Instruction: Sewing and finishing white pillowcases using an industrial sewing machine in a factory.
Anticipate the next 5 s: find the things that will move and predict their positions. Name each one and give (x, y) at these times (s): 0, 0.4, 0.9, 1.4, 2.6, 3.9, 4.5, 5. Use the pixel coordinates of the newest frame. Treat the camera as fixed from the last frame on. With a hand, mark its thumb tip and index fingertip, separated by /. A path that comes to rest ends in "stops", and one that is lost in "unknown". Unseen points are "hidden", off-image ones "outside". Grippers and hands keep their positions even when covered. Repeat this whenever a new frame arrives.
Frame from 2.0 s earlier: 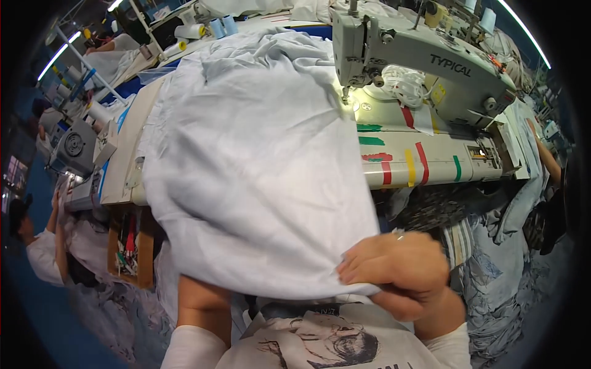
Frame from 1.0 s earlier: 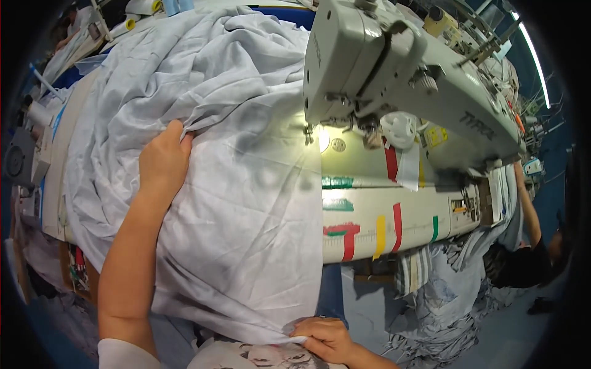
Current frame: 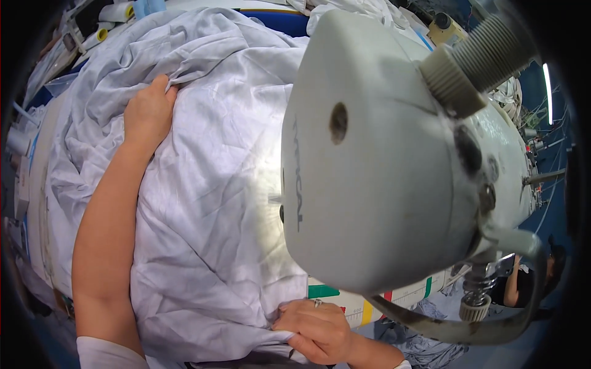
large white fabric cover: (199, 175) (195, 180) (127, 333) outside hidden outside outside (174, 348)
left hand: (174, 88)/(162, 90) (171, 68)/(160, 71) outside outside unknown
right hand: (285, 330)/(277, 325) (292, 307)/(282, 300) outside outside outside unknown

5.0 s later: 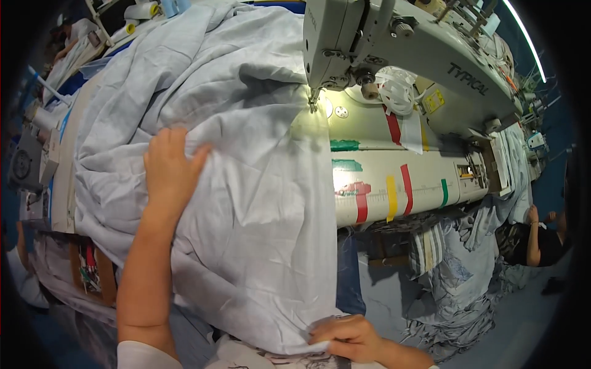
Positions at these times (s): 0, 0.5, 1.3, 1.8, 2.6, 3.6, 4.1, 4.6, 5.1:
large white fabric cover: (222, 166) (234, 116) (247, 69) (228, 80) (149, 187) (99, 253) (111, 331) (203, 198) (226, 133)
left hand: (198, 146)/(180, 122) (205, 104)/(197, 100) (223, 39)/(214, 39) (216, 33)/(206, 25) (155, 310)/(151, 300) (126, 361)/(126, 359) outside outside/(237, 352) (190, 137)/(174, 124)
right hand: (325, 347)/(315, 342) (314, 275)/(310, 277) (312, 156)/(305, 153) (311, 133)/(307, 129) (281, 219)/(261, 203) (314, 312)/(317, 309) outside (301, 352)/(290, 347) (322, 315)/(314, 309)

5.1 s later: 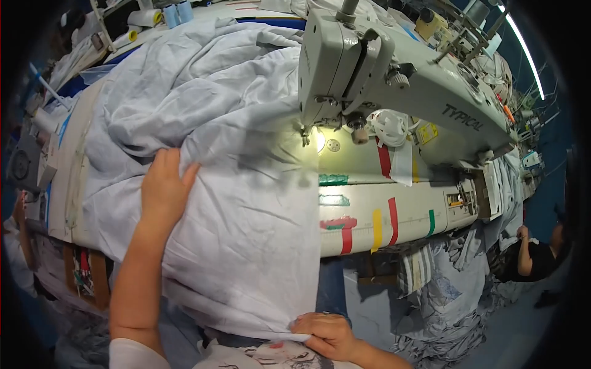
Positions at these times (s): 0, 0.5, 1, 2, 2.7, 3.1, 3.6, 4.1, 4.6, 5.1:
large white fabric cover: (222, 166) (241, 123) (243, 110) (196, 182) (153, 246) (147, 257) (138, 259) (126, 245) (60, 300) hidden
left hand: (187, 165)/(173, 152) (219, 106)/(208, 106) (225, 73)/(215, 74) (237, 309)/(223, 304) (126, 336)/(126, 331) (134, 343)/(144, 340) (151, 355)/(155, 353) (132, 366)/(125, 362) unknown
right hand: (304, 336)/(296, 329) (314, 274)/(307, 263) (304, 209)/(297, 202) (286, 251)/(267, 244) (215, 345)/(217, 324) outside/(164, 363) outside/(162, 368) outside outside outside

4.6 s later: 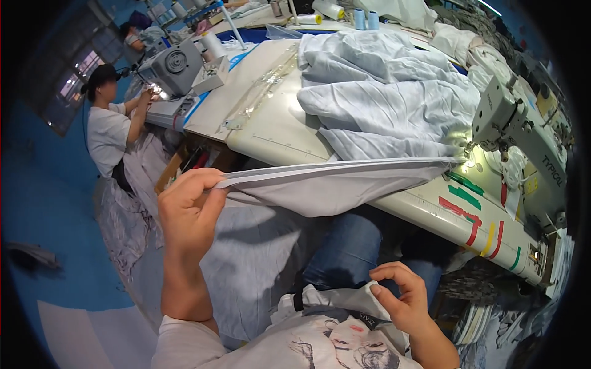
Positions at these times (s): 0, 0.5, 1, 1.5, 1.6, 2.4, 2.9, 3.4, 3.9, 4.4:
large white fabric cover: (379, 115) (379, 119) (429, 121) (414, 161) (411, 164) (423, 137) (434, 118) (438, 113) (436, 105) (437, 104)
left hand: (221, 188)/(222, 181) (215, 196)/(207, 200) (335, 251)/(323, 247) (348, 177)/(350, 171) (342, 210)/(347, 205) (402, 120)/(401, 116) (419, 98)/(417, 95) (417, 113)/(413, 109) (423, 85)/(423, 80) (420, 129)/(424, 110)
right hand: (374, 290)/(375, 280) (373, 254)/(374, 238) (390, 257)/(384, 238) (414, 316)/(409, 308) (410, 308)/(406, 301) (426, 273)/(424, 270) (445, 235)/(445, 230) (465, 200)/(466, 196) (466, 172)/(468, 168) (469, 182)/(466, 169)

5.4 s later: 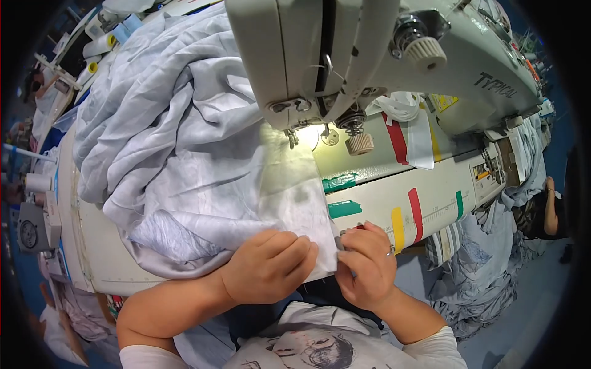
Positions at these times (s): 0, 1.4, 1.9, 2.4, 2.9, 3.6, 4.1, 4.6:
large white fabric cover: (199, 152) (187, 135) (170, 92) (160, 82) (156, 93) (158, 189) (177, 251) (172, 262)
left hand: (297, 267)/(314, 248) (294, 260)/(305, 237) (279, 204)/(289, 175) (275, 176)/(275, 150) (221, 167)/(219, 131) (95, 323)/(96, 322) (189, 252)/(174, 225) (89, 172)/(82, 144)
right hand: (343, 259)/(340, 254) (317, 264)/(321, 241) (306, 210)/(305, 175) (306, 185)/(307, 147) (319, 202)/(319, 168) (252, 352)/(252, 329) outside/(294, 343) (294, 330)/(273, 309)

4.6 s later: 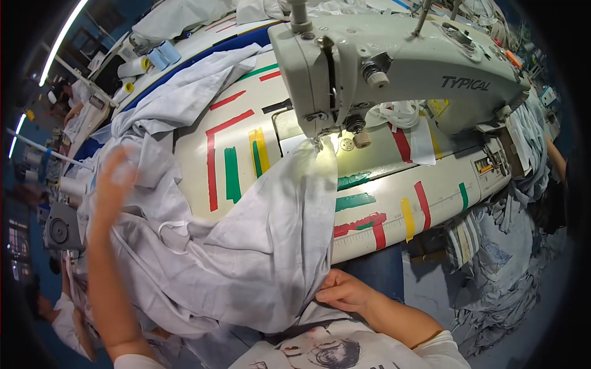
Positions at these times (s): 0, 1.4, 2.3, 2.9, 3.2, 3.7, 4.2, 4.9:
large white fabric cover: (217, 240) (240, 230) (235, 196) (239, 179) (239, 179) (239, 179) (239, 179) (228, 161)
thin white ribbon tie: hidden hidden hidden hidden (352, 159) (328, 154) (297, 147) hidden
left hand: (137, 175)/(127, 153) (261, 192)/(263, 162) (303, 191)/(307, 159) (303, 190)/(310, 177) (310, 202)/(328, 178) (289, 163)/(276, 174) (283, 144)/(271, 152) (279, 153)/(279, 150)
right hand: (316, 296)/(297, 281) (336, 318)/(328, 311) (348, 288)/(346, 276) (380, 103)/(387, 103) (379, 157)/(373, 148) (379, 154)/(380, 158) (373, 139)/(372, 133) (376, 131)/(379, 133)

